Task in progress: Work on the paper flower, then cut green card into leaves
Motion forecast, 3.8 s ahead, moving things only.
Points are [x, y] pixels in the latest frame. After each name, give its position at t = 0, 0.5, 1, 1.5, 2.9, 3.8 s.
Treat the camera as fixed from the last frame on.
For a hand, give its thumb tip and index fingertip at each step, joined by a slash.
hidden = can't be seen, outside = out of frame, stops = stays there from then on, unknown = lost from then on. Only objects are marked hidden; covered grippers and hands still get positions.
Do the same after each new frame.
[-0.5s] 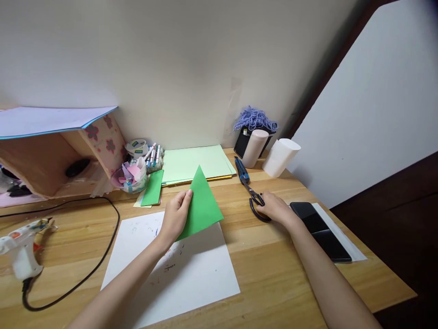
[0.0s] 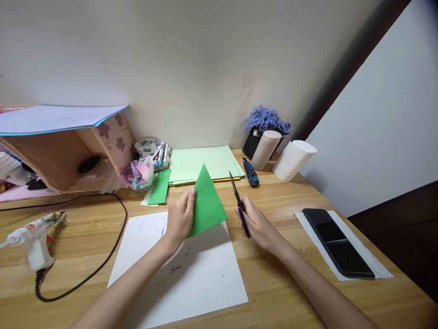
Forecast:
folded green paper triangle: [207, 206] [209, 204] [209, 207] [209, 207] [193, 206] [256, 175]
black scissors: [240, 206] [229, 216] [225, 211] [226, 210] [255, 201] [264, 203]
left hand: [194, 193]/[194, 206] [195, 199]/[195, 209] [198, 201]/[198, 215] [197, 201]/[198, 214] [186, 191]/[185, 200] [228, 172]/[227, 174]
right hand: [237, 206]/[240, 212] [221, 222]/[231, 217] [215, 220]/[229, 215] [219, 216]/[229, 216] [253, 203]/[261, 208] [259, 187]/[259, 192]

